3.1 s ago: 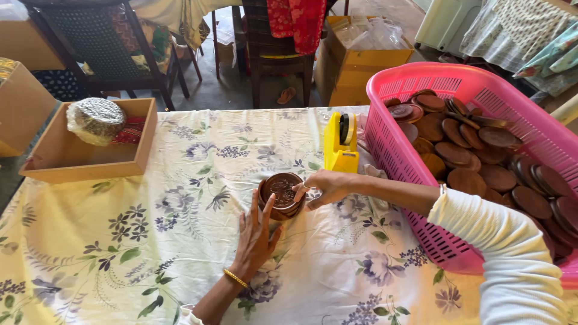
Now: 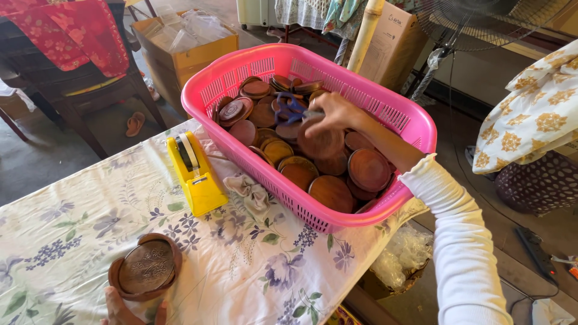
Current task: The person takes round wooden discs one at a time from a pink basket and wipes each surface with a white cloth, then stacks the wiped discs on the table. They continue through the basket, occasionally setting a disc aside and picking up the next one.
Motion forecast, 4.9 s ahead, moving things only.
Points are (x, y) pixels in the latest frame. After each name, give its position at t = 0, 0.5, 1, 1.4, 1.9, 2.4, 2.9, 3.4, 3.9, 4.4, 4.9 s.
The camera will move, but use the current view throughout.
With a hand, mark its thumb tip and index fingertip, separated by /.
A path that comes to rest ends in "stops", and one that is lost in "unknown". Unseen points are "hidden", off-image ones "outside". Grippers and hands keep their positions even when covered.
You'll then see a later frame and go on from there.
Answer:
engraved orange-brown wooden disc: (321, 140) (311, 151) stops
rimmed reddish wooden disc: (369, 169) (369, 169) (357, 183) (304, 114) (267, 123) stops
large plain wooden disc: (331, 194) (331, 194) (331, 194) (331, 194) (331, 194) (330, 194) (350, 128) (329, 162) stops
dark olive engraved wooden disc: hidden hidden hidden hidden hidden hidden (320, 122) (322, 115) (326, 93) (337, 170) (351, 135)
right hand: (311, 141)/(313, 124) (359, 164)/(356, 144) (357, 170)/(351, 159) (322, 102)/(324, 94) (326, 191)/(307, 178) (325, 208)/(274, 173) (329, 132)/(317, 103) (324, 105)/(320, 97) (329, 75)/(331, 69) (302, 179)/(301, 160) (317, 115)/(330, 118)

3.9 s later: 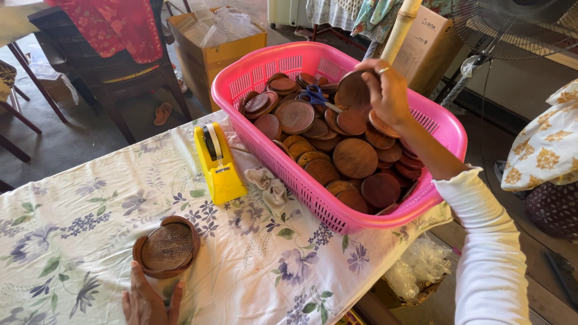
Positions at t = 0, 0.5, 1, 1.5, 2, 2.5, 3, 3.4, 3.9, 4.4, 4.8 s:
dark olive engraved wooden disc: (357, 91) (360, 170) (378, 137) (385, 134) (375, 146) (289, 185) (213, 219) (214, 231) (164, 227) (155, 250) (170, 247)
dark brown engraved wooden disc: hidden hidden (335, 121) (351, 125) (328, 131) outside (163, 238) (163, 250) (171, 255) hidden hidden
left hand: (179, 287)/(130, 265) (179, 286)/(129, 264) (180, 285)/(131, 264) (179, 285)/(132, 264) (177, 283)/(129, 262) (148, 279)/(87, 265) (119, 275)/(108, 263) (146, 274)/(123, 264) (169, 281)/(134, 265) (172, 283)/(137, 257) (179, 284)/(159, 257)
right hand: (361, 73)/(364, 67) (323, 177)/(323, 158) (344, 114)/(357, 118) (358, 104)/(367, 99) (339, 134)/(340, 122) (226, 264)/(220, 244) (175, 197)/(185, 195) (175, 218)/(187, 199) (171, 202)/(183, 185) (188, 237)/(158, 220) (184, 217)/(175, 188)

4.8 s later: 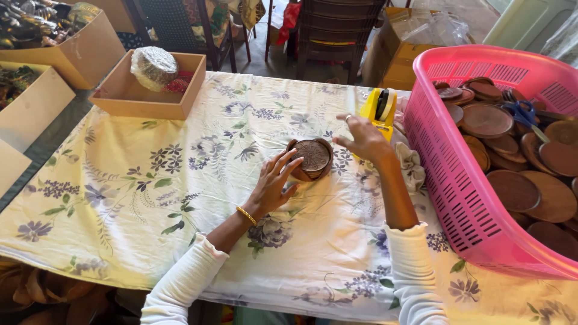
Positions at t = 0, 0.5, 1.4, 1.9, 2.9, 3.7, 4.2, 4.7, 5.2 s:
plain brown wooden disc: hidden hidden hidden hidden (478, 139) (478, 147) (479, 153) stops
smooth rimmed wooden disc: hidden hidden hidden hidden hidden hidden (512, 135) (558, 93) (556, 119)
right hand: (333, 140)/(338, 116) (496, 41)/(503, 27) (450, 168)/(459, 146) (449, 188)/(440, 165) (489, 141)/(496, 135) (456, 150)/(456, 144) (535, 124)/(534, 113) (572, 100)/(576, 98) outside

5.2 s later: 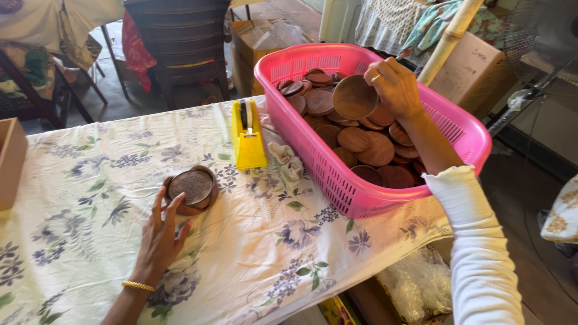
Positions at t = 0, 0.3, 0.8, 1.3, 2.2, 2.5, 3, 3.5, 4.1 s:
smooth rimmed wooden disc: (355, 97) (315, 133) (205, 179) (197, 180) stops
dark red engraved wooden disc: hidden hidden hidden hidden hidden hidden (335, 123) (369, 100) (233, 154)
left hand: (190, 223)/(180, 195) (193, 222)/(183, 193) (202, 215)/(166, 187) (201, 218)/(188, 188) (202, 216)/(187, 186) (193, 219)/(176, 189) (196, 218)/(179, 187) (196, 217)/(180, 186) (198, 213)/(164, 183)
right hand: (370, 81)/(371, 80) (325, 130)/(330, 115) (227, 173)/(223, 165) (232, 192)/(214, 178) (308, 95)/(311, 86) (343, 157)/(336, 119) (346, 134)/(337, 110) (362, 97)/(355, 88) (236, 142)/(239, 132)

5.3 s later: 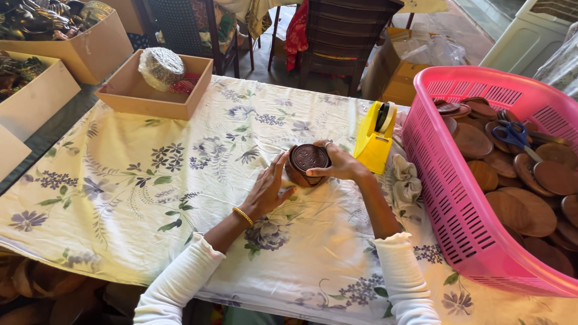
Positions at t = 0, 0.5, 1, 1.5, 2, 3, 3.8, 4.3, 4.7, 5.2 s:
round wooden coaster holder: (307, 169) (305, 168) (303, 174) (307, 174) (313, 173) (303, 179) (305, 178) (303, 177) (302, 177) (277, 169)
engraved brown wooden disc: hidden hidden hidden hidden (314, 172) (302, 176) (329, 149) (337, 142) stops
dark red engraved wooden disc: (310, 159) (305, 159) (305, 166) (307, 165) (335, 130) (330, 149) hidden hidden hidden hidden
reddish-brown wooden disc: hidden hidden hidden hidden hidden hidden (302, 178) (302, 178) (299, 176) (357, 132)
left hand: (295, 190)/(285, 152) (294, 191)/(281, 148) (299, 194)/(285, 149) (302, 196)/(288, 150) (303, 195)/(298, 165) (295, 209)/(289, 149) (297, 207)/(290, 151) (297, 206)/(292, 150) (297, 204)/(291, 157) (278, 186)/(259, 166)
right hand: (307, 176)/(317, 144) (309, 195)/(308, 140) (310, 199)/(307, 140) (314, 193)/(309, 144) (319, 154)/(346, 111) (298, 190)/(312, 138) (318, 164)/(347, 128) (300, 189)/(307, 150) (299, 195)/(309, 150) (356, 129)/(363, 121)

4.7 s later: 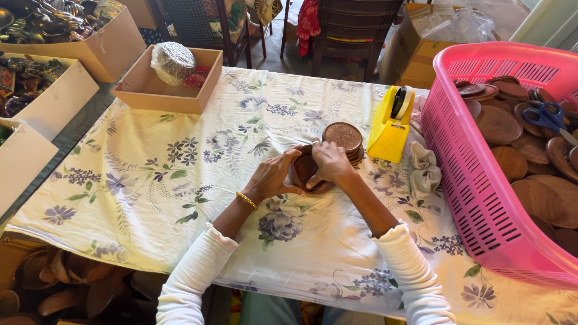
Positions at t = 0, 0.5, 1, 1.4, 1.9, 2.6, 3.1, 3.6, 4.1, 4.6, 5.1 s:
round wooden coaster holder: (310, 170) (284, 161) (265, 149) stops
white wiping cloth: (424, 169) (424, 169) (424, 169) (411, 155) (374, 120) (316, 156) (335, 163) (329, 144) (339, 143) (312, 161) (322, 144)
reddish-brown wooden disc: (307, 169) (362, 122) (367, 149) (337, 155) (347, 154) (324, 137) (324, 147) (325, 160) (327, 152) (318, 146) (323, 160)
left hand: (305, 197)/(299, 149) (287, 179)/(267, 159) (360, 150)/(351, 145) (347, 147)/(352, 144) (322, 140)/(353, 144) (302, 137)/(324, 140) (299, 143)/(319, 136) (310, 144)/(333, 145) (303, 143)/(328, 144) (296, 143)/(324, 147) (305, 144)/(328, 142)
right hand: (308, 187)/(317, 141) (363, 119)/(371, 110) (382, 147)/(382, 143) (403, 155)/(407, 150) (371, 136)/(377, 136) (323, 171)/(317, 158) (319, 178)/(315, 150) (336, 163)/(320, 148) (343, 152)/(340, 136) (317, 172)/(309, 156) (321, 164)/(317, 148)

